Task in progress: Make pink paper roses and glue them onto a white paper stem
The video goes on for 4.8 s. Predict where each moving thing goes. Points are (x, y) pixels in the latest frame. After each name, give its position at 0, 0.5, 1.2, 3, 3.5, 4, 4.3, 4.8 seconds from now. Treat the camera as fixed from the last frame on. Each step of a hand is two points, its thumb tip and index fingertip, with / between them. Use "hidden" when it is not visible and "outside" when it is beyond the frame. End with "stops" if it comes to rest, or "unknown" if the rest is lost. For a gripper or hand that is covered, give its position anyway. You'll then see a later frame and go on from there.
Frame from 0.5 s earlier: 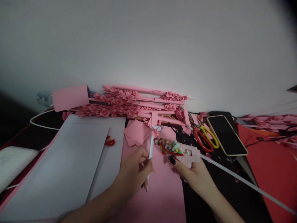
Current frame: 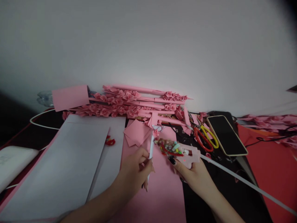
pink decorated glue gun: (181, 152) (183, 152) (184, 151) (174, 146) (176, 143) (178, 145) stops
long translucent glue stick: (246, 182) (227, 162) (244, 178) (231, 175) (257, 167) (255, 163) (253, 164) (246, 168)
white paper stem with pink roses: (152, 147) (151, 147) (149, 145) hidden (154, 152) stops
left hand: (152, 161)/(148, 164) (152, 161)/(148, 164) (150, 154)/(148, 160) (180, 169)/(180, 169) (181, 169)/(185, 170) unknown
right hand: (172, 158)/(175, 166) (174, 156)/(175, 167) (175, 157)/(176, 160) (184, 162)/(176, 159) (213, 145)/(210, 160) (216, 146)/(208, 158) (216, 146)/(206, 158) (211, 150)/(201, 157)

